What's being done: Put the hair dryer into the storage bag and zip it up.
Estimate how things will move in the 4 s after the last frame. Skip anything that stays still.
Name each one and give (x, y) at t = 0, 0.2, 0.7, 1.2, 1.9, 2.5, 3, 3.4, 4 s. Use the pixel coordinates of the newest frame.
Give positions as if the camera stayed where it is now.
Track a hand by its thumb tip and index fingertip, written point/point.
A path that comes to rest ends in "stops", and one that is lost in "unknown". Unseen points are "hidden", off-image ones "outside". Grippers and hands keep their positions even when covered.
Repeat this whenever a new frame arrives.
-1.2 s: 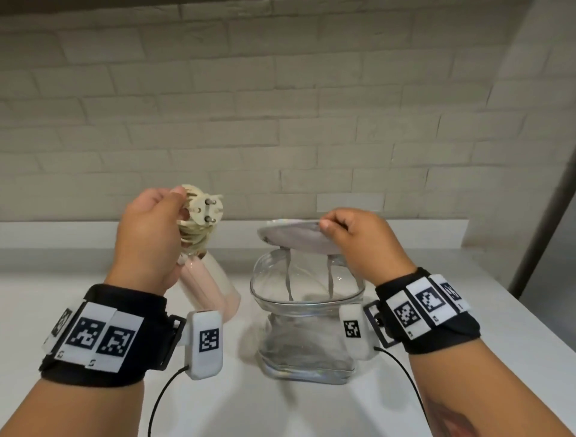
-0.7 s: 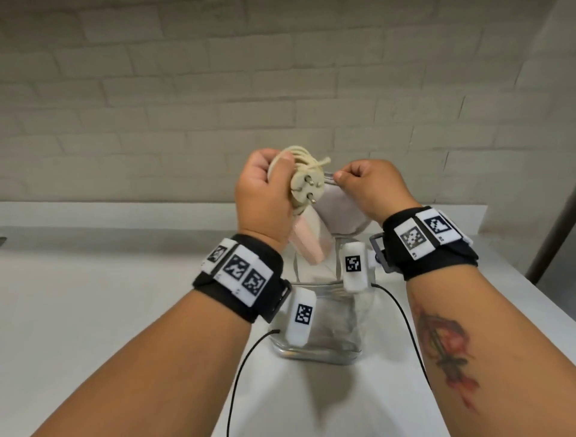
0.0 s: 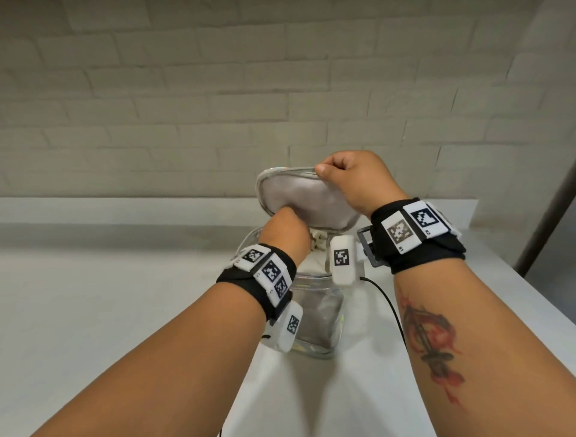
pink hair dryer with coiled cord: (317, 250) (315, 269) (309, 316) stops
clear storage bag with holographic lid: (311, 287) (310, 292) (296, 284) (293, 292) (306, 302) (308, 305) (311, 294) (310, 298) (307, 299)
left hand: (300, 223)/(299, 224) (327, 257)/(323, 250) (275, 224)/(280, 234) (256, 228)/(267, 246) (282, 241)/(286, 238) (278, 244)/(293, 236) (273, 240)/(287, 232) (277, 240)/(293, 232) (276, 229)/(286, 223)
right hand: (318, 165)/(318, 176) (313, 169)/(312, 180) (317, 193)/(313, 199) (310, 293)/(299, 278) (334, 237)/(309, 236) (341, 234)/(337, 240) (373, 261)/(371, 269) (354, 287)/(360, 290) (294, 225)/(293, 213)

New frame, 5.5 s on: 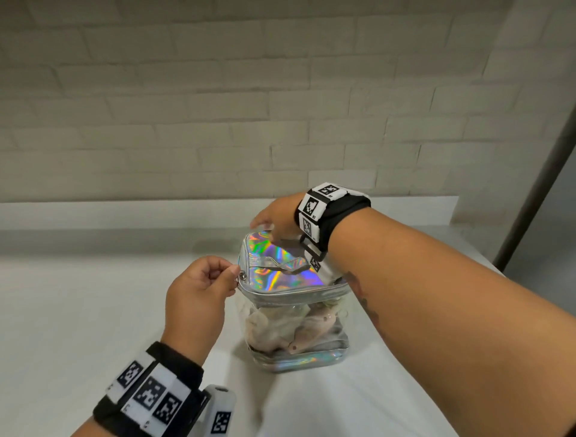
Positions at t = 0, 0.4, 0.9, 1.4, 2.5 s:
clear storage bag with holographic lid: (294, 302) (295, 300) (285, 309) (282, 308) (286, 312)
left hand: (233, 266)/(234, 271) (239, 249)/(237, 264) (224, 260)/(210, 283) (215, 267)/(215, 290) (229, 268)/(213, 294)
right hand: (273, 234)/(256, 226) (261, 247)/(243, 248) (246, 243)/(236, 243) (246, 240)/(234, 241) (253, 250)/(232, 257)

